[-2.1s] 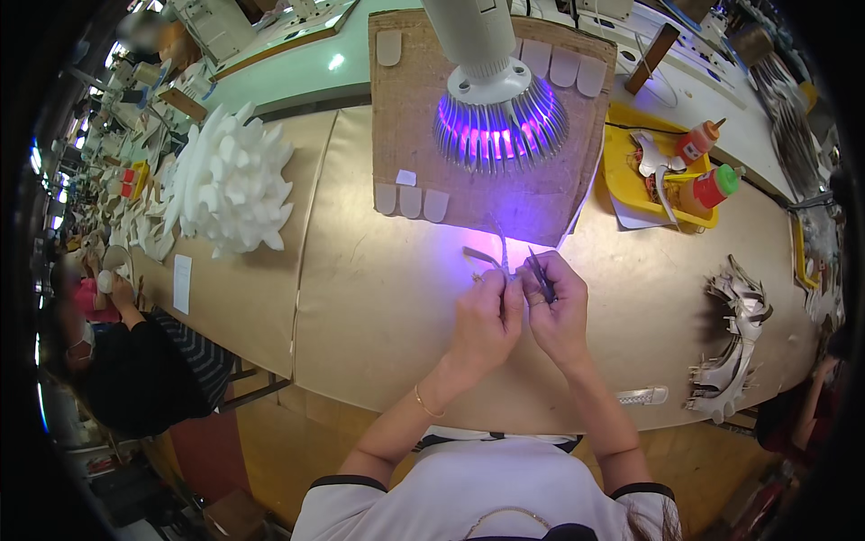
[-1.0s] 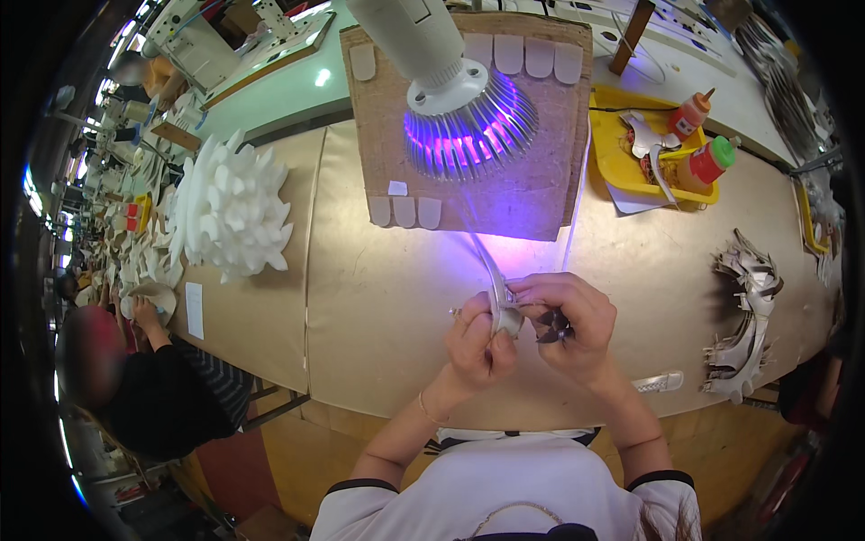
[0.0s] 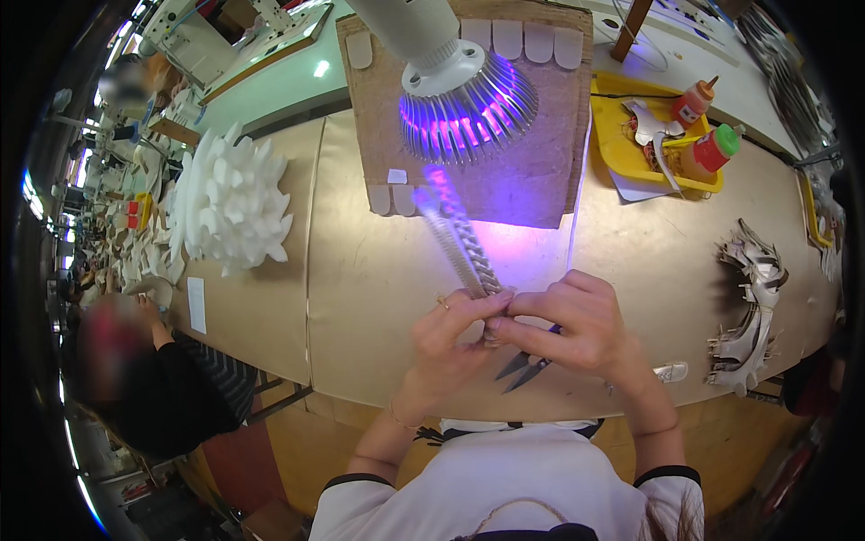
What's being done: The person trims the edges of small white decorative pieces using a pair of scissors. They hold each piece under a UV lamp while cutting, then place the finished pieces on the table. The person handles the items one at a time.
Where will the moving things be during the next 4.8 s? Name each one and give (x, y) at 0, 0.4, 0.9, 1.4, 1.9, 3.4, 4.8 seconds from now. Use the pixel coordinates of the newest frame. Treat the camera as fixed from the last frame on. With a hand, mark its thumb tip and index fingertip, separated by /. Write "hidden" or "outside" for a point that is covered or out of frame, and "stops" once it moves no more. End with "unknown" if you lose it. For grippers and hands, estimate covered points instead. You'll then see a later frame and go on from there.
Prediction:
black thread snips: (531, 362) (522, 319) (504, 311) (501, 316) (502, 309) (513, 315) (514, 302)
braided and plain metallic double strap: (477, 275) (432, 273) (437, 273) (425, 298) (458, 267) (463, 271) (480, 260)
left hand: (499, 315)/(494, 305) (469, 309)/(449, 309) (469, 307)/(454, 302) (472, 316)/(459, 313) (467, 299)/(464, 287) (483, 314)/(469, 301) (493, 296)/(484, 293)
right hand: (517, 334)/(500, 322) (513, 337)/(518, 286) (512, 324)/(508, 289) (513, 327)/(505, 296) (518, 323)/(508, 288) (529, 321)/(516, 293) (535, 321)/(527, 292)

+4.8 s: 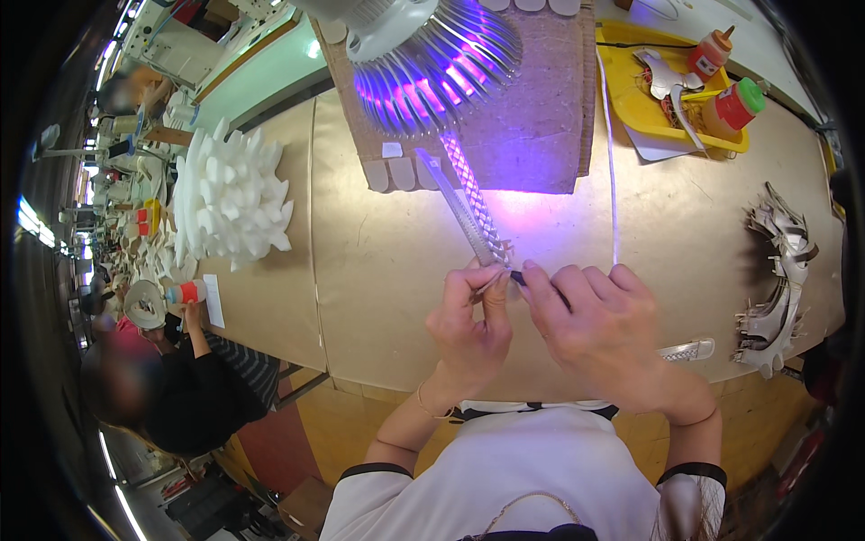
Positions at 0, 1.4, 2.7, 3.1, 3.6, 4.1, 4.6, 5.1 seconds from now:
black thread snips: (524, 281) (578, 254) (538, 199) (531, 205) (507, 210) (498, 205) (554, 203) (536, 206)
braided and plain metallic double strap: (485, 235) (536, 224) hidden hidden (476, 184) (475, 163) (487, 159) (498, 166)
left hand: (501, 275)/(491, 272) (513, 275)/(518, 267) (473, 198)/(471, 188) (476, 196)/(469, 188) (463, 199)/(454, 190) (458, 192)/(458, 186) (466, 197)/(466, 187) (494, 196)/(492, 185)
right hand: (548, 301)/(538, 270) (535, 245)/(537, 254) (528, 214)/(528, 169) (526, 214)/(521, 175) (517, 219)/(511, 176) (516, 227)/(507, 182) (509, 214)/(516, 188) (515, 214)/(510, 189)

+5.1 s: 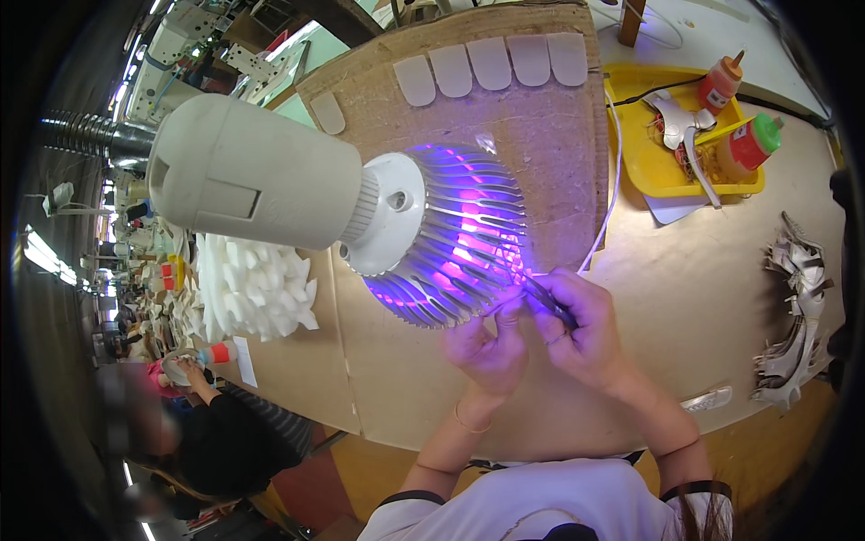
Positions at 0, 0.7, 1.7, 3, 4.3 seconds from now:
black thread snips: (550, 302) (556, 307) (538, 291) (566, 285) (554, 277)
braided and plain metallic double strap: (512, 264) (533, 232) (520, 263) (521, 266) (504, 129)
left hand: (509, 295)/(507, 284) (505, 296)/(505, 279) (499, 279)/(499, 268) (509, 282)/(500, 277) (480, 274)/(471, 265)
right hand: (530, 311)/(525, 286) (537, 305)/(541, 278) (537, 303)/(542, 270) (528, 282)/(527, 276) (526, 278)/(541, 240)

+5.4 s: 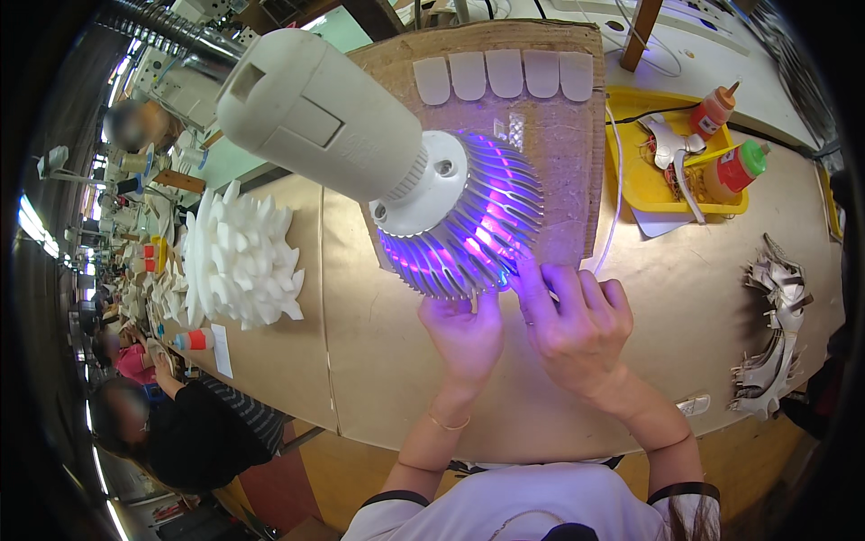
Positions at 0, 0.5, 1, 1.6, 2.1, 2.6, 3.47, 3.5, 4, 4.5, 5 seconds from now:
left hand: (485, 267)/(484, 252) (483, 269)/(483, 257) (487, 273)/(491, 261) (484, 261)/(484, 251) (491, 263)/(493, 252) (487, 267)/(488, 256) (494, 278)/(493, 269) (492, 276)/(492, 268) (491, 271)/(490, 256) stops
right hand: (537, 288)/(530, 255) (519, 279)/(526, 253) (513, 270)/(507, 261) (532, 289)/(532, 249) (539, 290)/(530, 257) (542, 295)/(528, 256) (514, 273)/(507, 271) (515, 272)/(508, 271) (517, 272)/(519, 249) (525, 289)/(529, 261) (528, 292)/(525, 260)

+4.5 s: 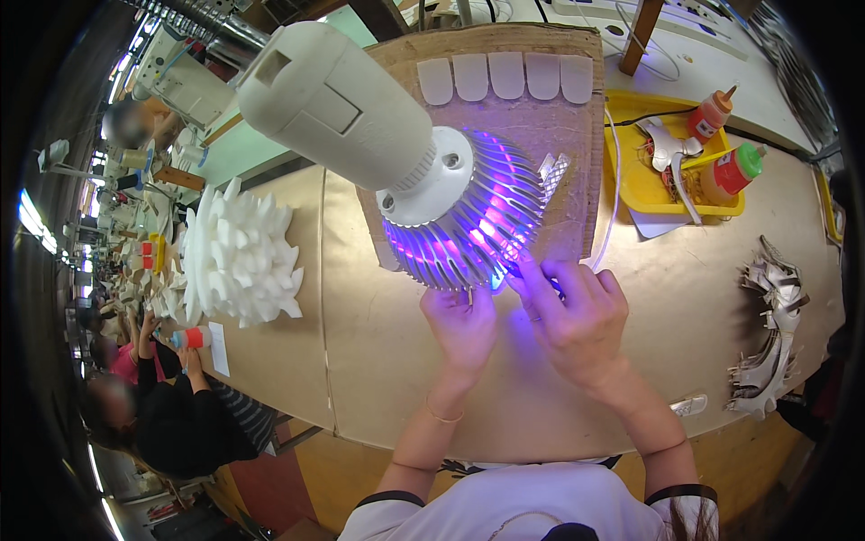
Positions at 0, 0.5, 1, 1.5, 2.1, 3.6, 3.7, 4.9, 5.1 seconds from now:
black thread snips: (537, 277) (536, 279) (563, 269) (543, 262) (536, 278) (531, 284) (531, 282) (537, 269) (540, 280)
right hand: (524, 287)/(529, 259) (527, 290)/(525, 258) (536, 264)/(539, 247) (508, 262)/(500, 275) (526, 291)/(520, 253) (519, 287)/(513, 258) (521, 290)/(512, 259) (528, 280)/(544, 241) (527, 299)/(524, 260)

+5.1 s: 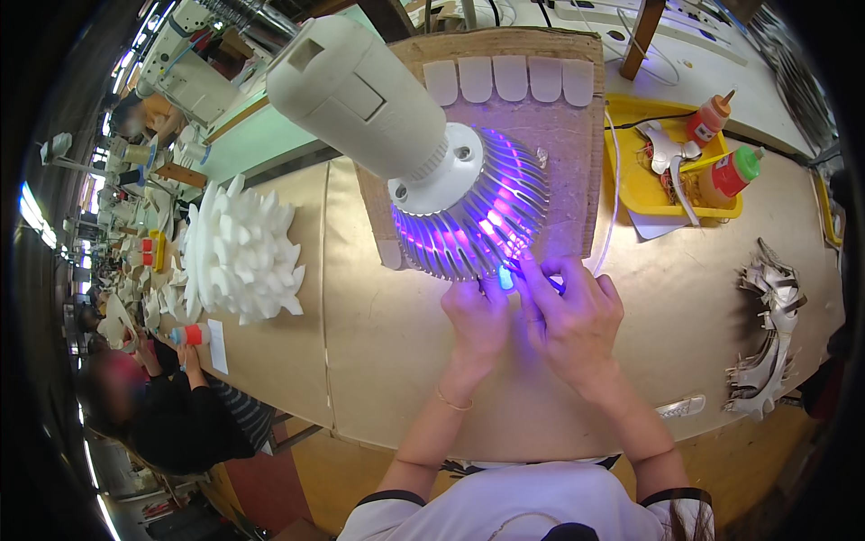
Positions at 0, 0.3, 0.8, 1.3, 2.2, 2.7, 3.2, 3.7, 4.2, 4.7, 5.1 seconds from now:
black thread snips: (541, 279) (538, 279) (539, 280) (553, 282) (555, 330) (567, 325) (559, 315) (548, 304) (554, 304) (605, 286) (556, 362)
braided and plain metallic double strap: (514, 248) (514, 247) (512, 250) (518, 255) (486, 320) (472, 294) (468, 295) (448, 277) (462, 282) (462, 280) (462, 330)
left hand: (488, 259)/(489, 254) (488, 259)/(488, 256) (484, 264)/(483, 258) (489, 271)/(493, 272) (510, 341)/(517, 324) (498, 299)/(509, 295) (506, 302)/(517, 298) (477, 277)/(486, 273) (490, 286)/(501, 280) (490, 284)/(499, 277) (499, 333)/(486, 328)
right hand: (528, 297)/(525, 259) (526, 297)/(523, 261) (525, 293)/(524, 263) (520, 284)/(520, 283) (550, 328)/(539, 316) (541, 323)/(545, 297) (529, 318)/(535, 301) (529, 317)/(528, 280) (533, 311)/(525, 290) (593, 288)/(593, 251) (538, 339)/(523, 327)

